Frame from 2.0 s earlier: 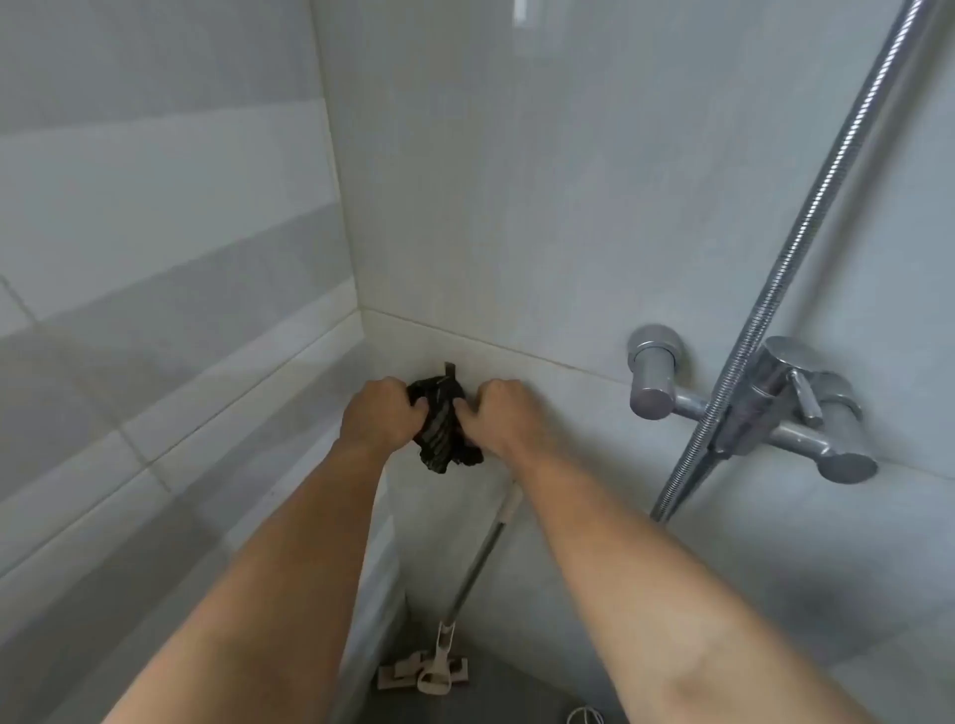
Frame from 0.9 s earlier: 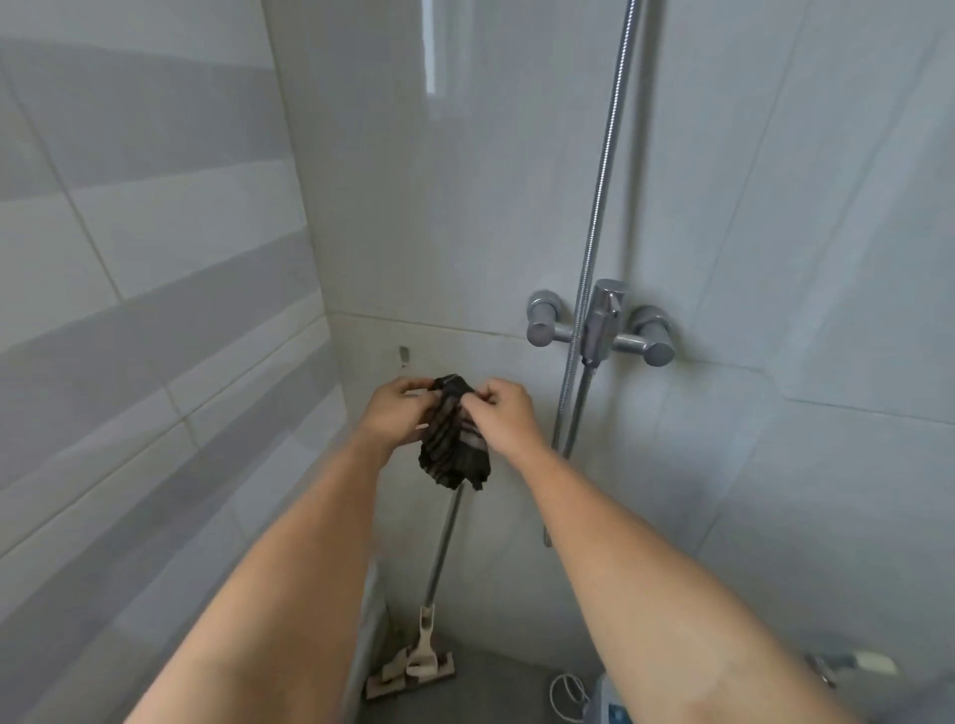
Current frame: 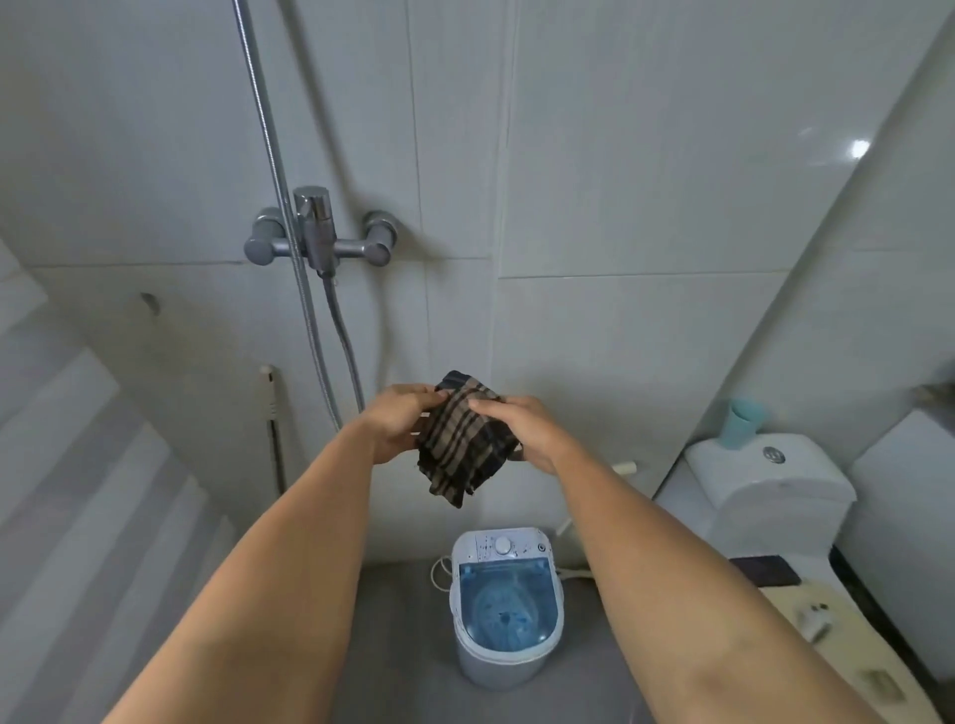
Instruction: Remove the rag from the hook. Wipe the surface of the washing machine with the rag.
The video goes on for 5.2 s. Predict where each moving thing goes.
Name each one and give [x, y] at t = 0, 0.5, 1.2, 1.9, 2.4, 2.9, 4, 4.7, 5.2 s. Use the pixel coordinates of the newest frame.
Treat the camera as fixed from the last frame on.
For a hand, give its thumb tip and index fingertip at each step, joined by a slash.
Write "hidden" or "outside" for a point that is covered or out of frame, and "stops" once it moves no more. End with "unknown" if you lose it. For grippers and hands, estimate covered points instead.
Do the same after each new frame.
dark plaid rag: [463, 439] [492, 509] [471, 547] [473, 548] [475, 548] [471, 549] [470, 546] [477, 543] [510, 539]
left hand: [445, 398]/[456, 407] [442, 492]/[440, 499] [450, 598]/[462, 578] [469, 659]/[455, 582] stops
right hand: [464, 405]/[468, 414] [500, 483]/[496, 491] [464, 566]/[465, 546] [460, 558]/[462, 539] [463, 557]/[464, 539] [457, 559]/[465, 535] [456, 554]/[464, 533] [472, 543]/[475, 538] [510, 528]/[517, 529]

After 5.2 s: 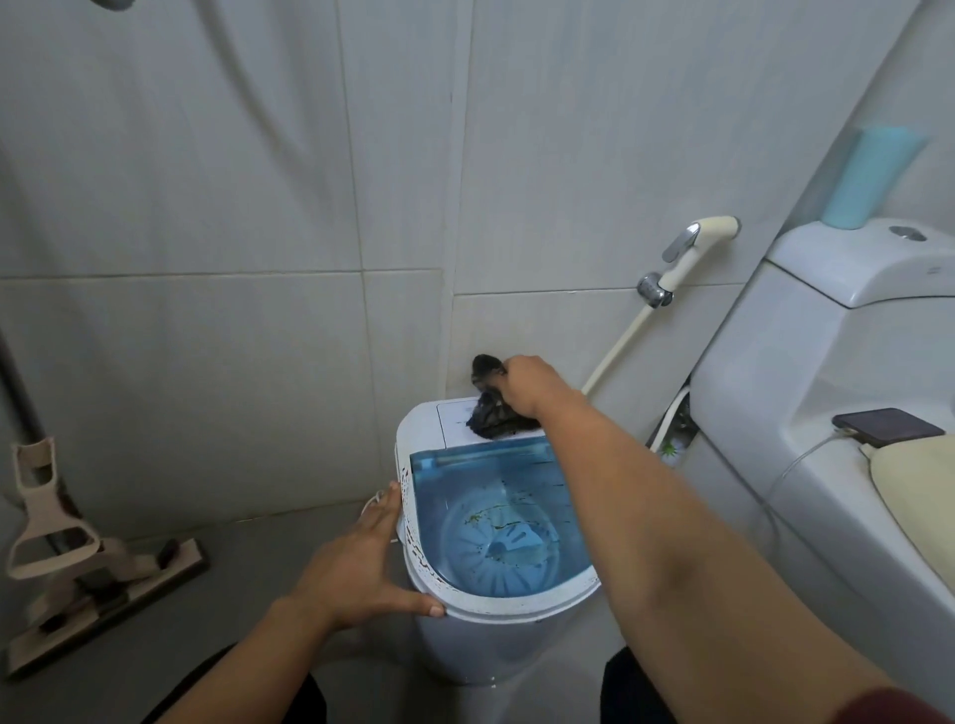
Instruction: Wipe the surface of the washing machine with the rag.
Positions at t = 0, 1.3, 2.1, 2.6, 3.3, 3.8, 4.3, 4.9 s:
dark plaid rag: [500, 403] [531, 398] [529, 405] [526, 397] [533, 407] [560, 431] [586, 489] [593, 534]
left hand: [449, 605]/[403, 466] [455, 602]/[407, 465] [455, 596]/[418, 449] [440, 585]/[412, 444] [439, 611]/[409, 459] [434, 610]/[414, 463] [435, 606]/[413, 452] [436, 620]/[414, 470]
right hand: [500, 381]/[510, 387] [519, 402]/[516, 385] [515, 410]/[520, 394] [519, 403]/[520, 387] [535, 402]/[547, 386] [558, 415]/[551, 420] [591, 473]/[583, 484] [600, 518]/[593, 508]

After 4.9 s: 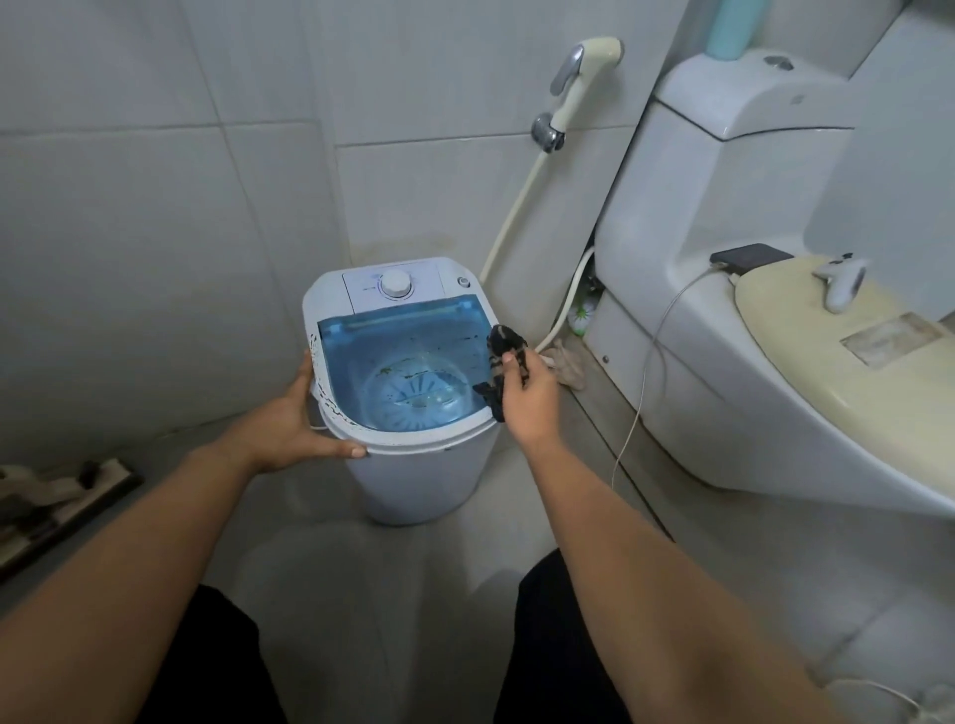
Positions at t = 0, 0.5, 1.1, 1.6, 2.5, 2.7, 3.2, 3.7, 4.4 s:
dark plaid rag: [503, 372] [435, 425] [360, 424] [329, 394] [320, 294] [320, 301] [332, 349] [416, 327] [420, 341]
left hand: [366, 458]/[327, 339] [363, 459]/[322, 342] [351, 439]/[313, 344] [345, 445]/[317, 365] [362, 452]/[310, 353] [362, 454]/[310, 353] [362, 453]/[313, 352] [366, 452]/[320, 345] [369, 451]/[319, 339]
right hand: [508, 356]/[502, 351] [420, 448]/[426, 406] [347, 453]/[348, 415] [302, 415]/[319, 389] [294, 291]/[308, 287] [295, 297]/[314, 299] [310, 351]/[318, 341] [397, 315]/[407, 318] [395, 332]/[407, 315]

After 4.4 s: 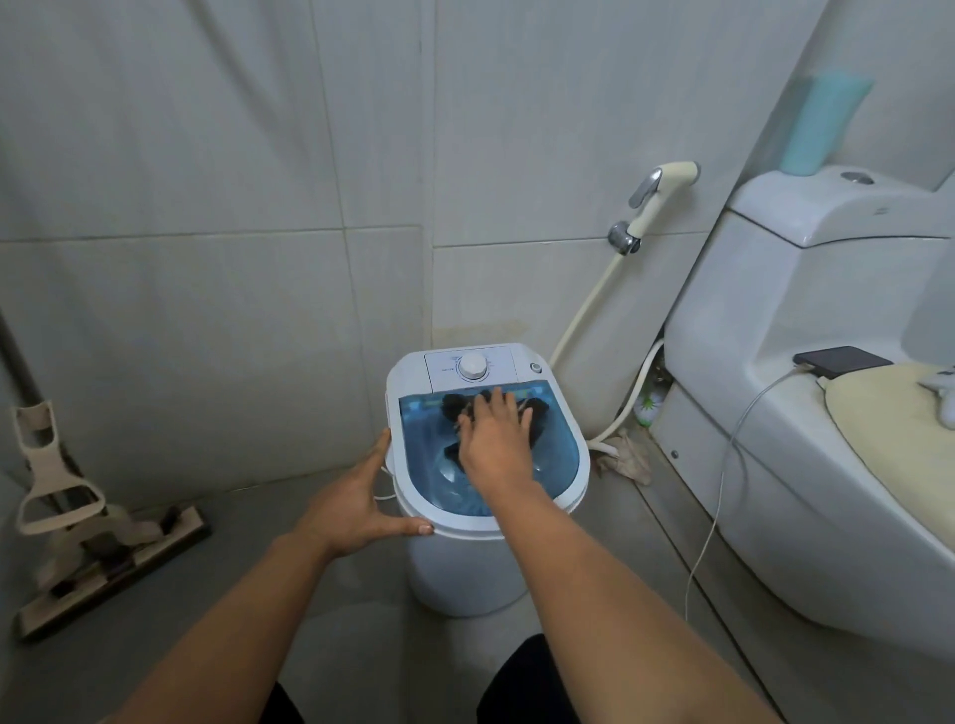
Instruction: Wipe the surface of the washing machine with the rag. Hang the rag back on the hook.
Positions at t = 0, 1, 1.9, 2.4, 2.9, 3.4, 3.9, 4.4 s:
dark plaid rag: [491, 422] [554, 444] [498, 468] [540, 498] [422, 477] [403, 407] [243, 296] outside
left hand: [436, 532]/[400, 415] [437, 533]/[398, 415] [439, 537]/[399, 419] [441, 537]/[396, 421] [409, 525]/[394, 431] [390, 521]/[374, 438] [205, 216]/[251, 292] unknown
right hand: [469, 413]/[480, 397] [540, 432]/[545, 427] [480, 475]/[487, 445] [519, 506]/[527, 479] [393, 487]/[408, 465] [380, 398]/[392, 399] [235, 280]/[243, 293] outside

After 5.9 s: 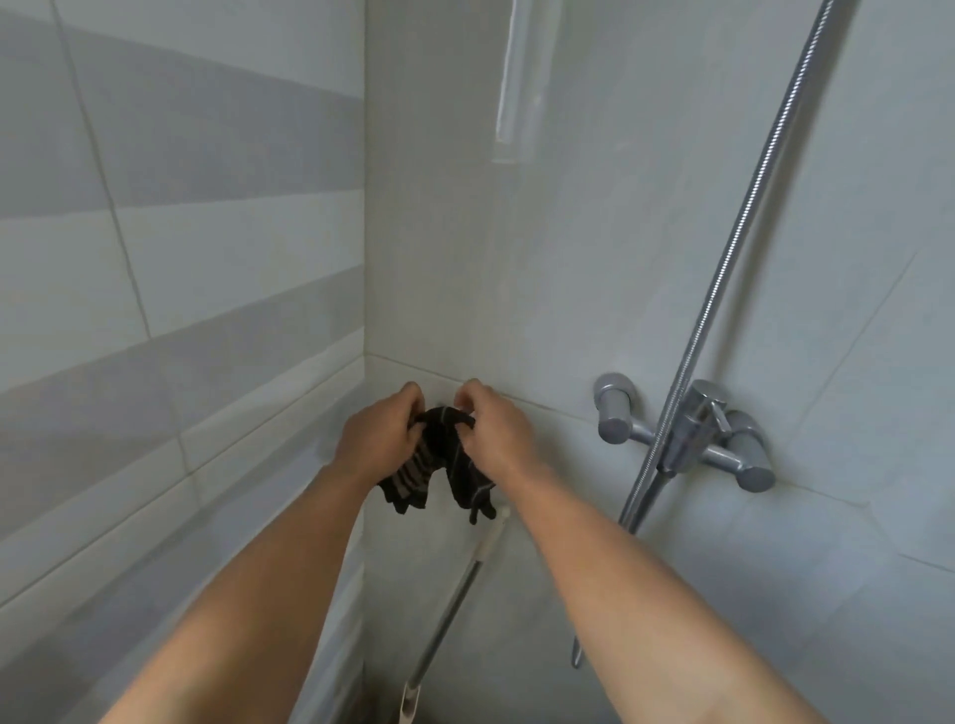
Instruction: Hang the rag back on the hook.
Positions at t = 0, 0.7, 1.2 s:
left hand: [420, 419]/[416, 414] [419, 441]/[426, 430] [433, 472]/[427, 417]
right hand: [461, 424]/[458, 405] [455, 452]/[453, 430] [450, 478]/[458, 425]

